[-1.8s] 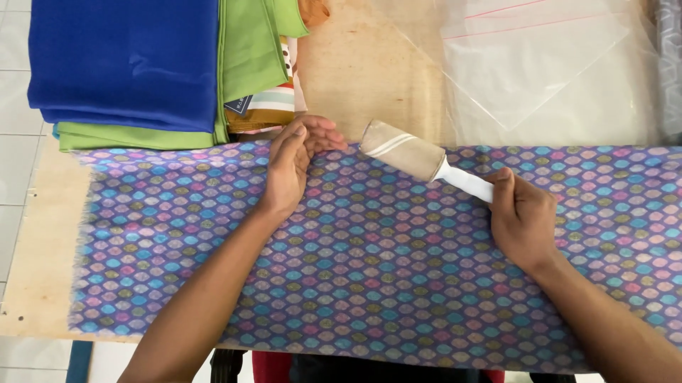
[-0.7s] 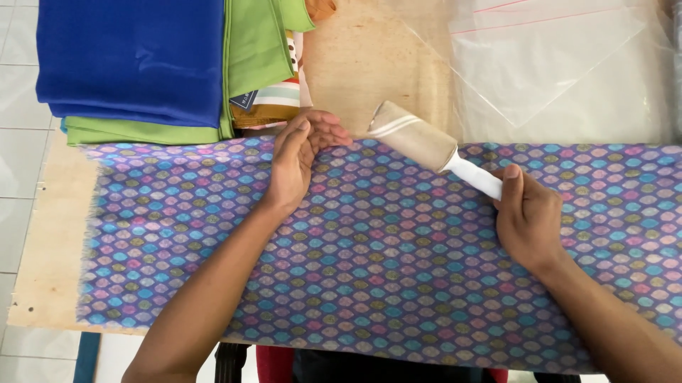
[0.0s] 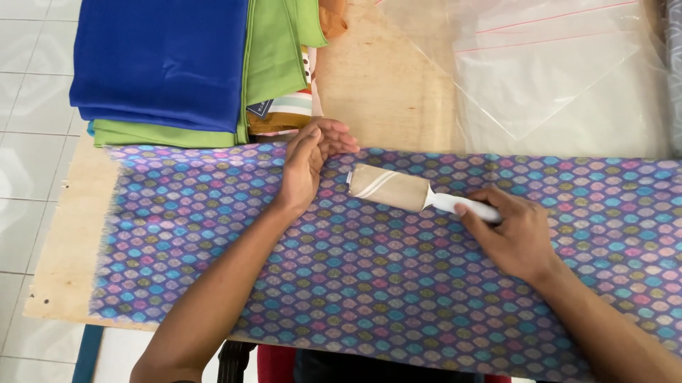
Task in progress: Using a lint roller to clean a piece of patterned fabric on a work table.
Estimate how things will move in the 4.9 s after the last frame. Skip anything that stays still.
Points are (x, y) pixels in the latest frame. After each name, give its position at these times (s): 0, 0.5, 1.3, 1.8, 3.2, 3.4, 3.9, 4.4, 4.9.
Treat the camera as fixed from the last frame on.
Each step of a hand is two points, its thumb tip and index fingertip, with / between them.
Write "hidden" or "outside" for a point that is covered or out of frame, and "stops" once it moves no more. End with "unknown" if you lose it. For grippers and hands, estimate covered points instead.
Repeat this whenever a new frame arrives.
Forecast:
lint roller with white handle: (403, 190) (405, 177) (389, 196) (389, 197) (391, 201) (394, 221) (392, 217) (404, 177) (398, 214)
right hand: (460, 204)/(467, 205) (457, 203)/(464, 196) (447, 212)/(454, 202) (446, 214)/(452, 204) (447, 222)/(453, 210) (454, 224)/(458, 217) (456, 216)/(460, 219) (469, 192)/(468, 195) (476, 193)/(484, 225)

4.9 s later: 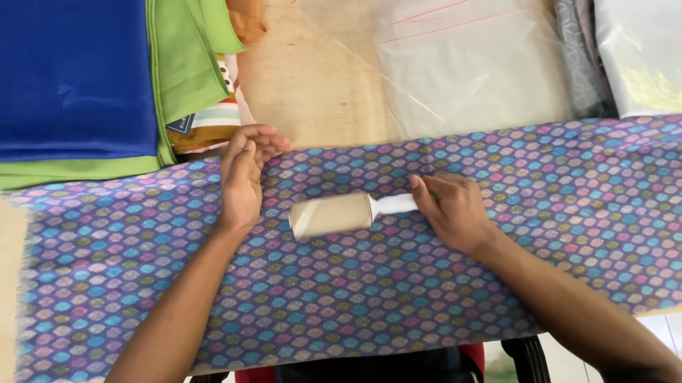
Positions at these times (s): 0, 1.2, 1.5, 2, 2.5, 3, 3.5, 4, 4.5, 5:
lint roller with white handle: (345, 212) (378, 175) (303, 210) (171, 267) (193, 306) (228, 319) (182, 330) (85, 341) (146, 311) (67, 341)
left hand: (249, 142)/(270, 127) (415, 241)/(411, 215) (313, 271)/(298, 259) (257, 285)/(240, 277) (187, 368)/(162, 373) outside/(192, 373) outside outside (164, 375)/(139, 376) outside
right hand: (414, 179)/(427, 208) (421, 268)/(394, 232) (442, 197)/(431, 210) (411, 190)/(418, 195) (406, 192)/(409, 193) (405, 188)/(413, 195) stops

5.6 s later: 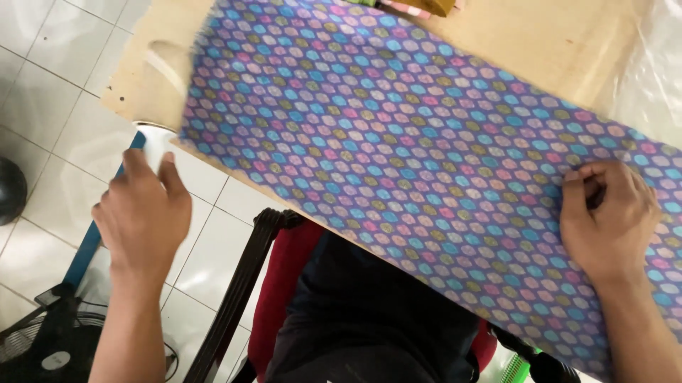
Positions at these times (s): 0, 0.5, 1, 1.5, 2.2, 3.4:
lint roller with white handle: (160, 96) (168, 43) (161, 39) (209, 53) (155, 51) (309, 181)
left hand: (173, 162)/(152, 171) (177, 109)/(141, 97) (173, 96)/(141, 90) (196, 115)/(160, 99) (173, 113)/(141, 116) (278, 231)/(263, 226)

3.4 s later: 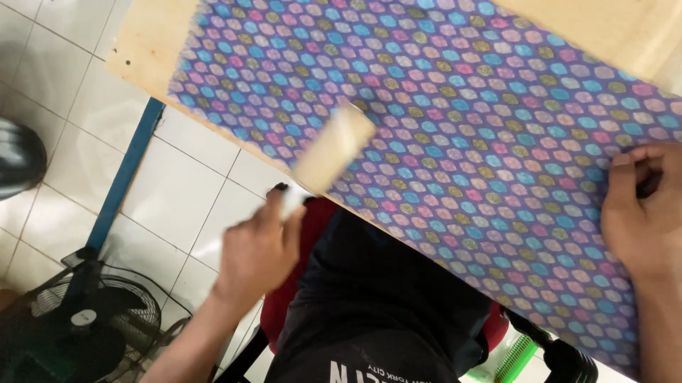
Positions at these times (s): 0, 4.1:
lint roller with white handle: (326, 159) (336, 182)
left hand: (293, 210)/(278, 205) (291, 198)/(299, 192)

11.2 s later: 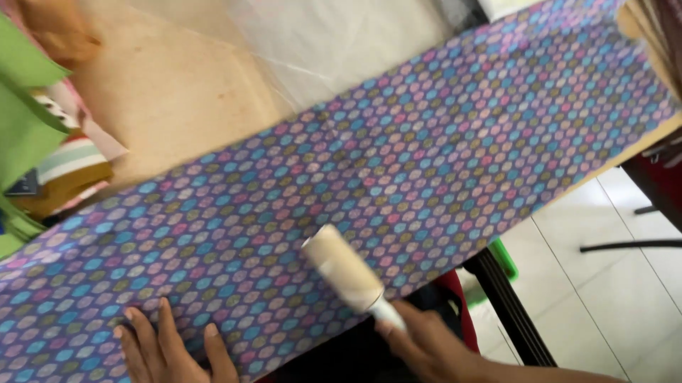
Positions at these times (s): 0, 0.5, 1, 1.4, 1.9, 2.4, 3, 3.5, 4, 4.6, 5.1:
lint roller with white handle: (352, 279) (504, 191) (425, 267) (471, 225) (497, 206) (493, 193) (516, 187) (531, 214) (550, 196) (566, 182) (590, 137)
left hand: (209, 318)/(158, 307) (216, 322)/(164, 308) (214, 327)/(166, 306) (208, 329)/(161, 305) (207, 328)/(160, 304) (217, 327)/(168, 307) (228, 325)/(173, 309) (325, 274)/(314, 282) (465, 217)/(454, 243) (436, 238)/(429, 259) (451, 223)/(441, 248)
right hand: (384, 326)/(375, 320) (521, 235)/(515, 265) (461, 301)/(452, 289) (494, 276)/(488, 282) (511, 256)/(493, 273) (530, 237)/(523, 252) (549, 230)/(567, 250) (574, 238)/(580, 242) (602, 217)/(612, 221) (622, 194)/(621, 199) (633, 166)/(635, 182)

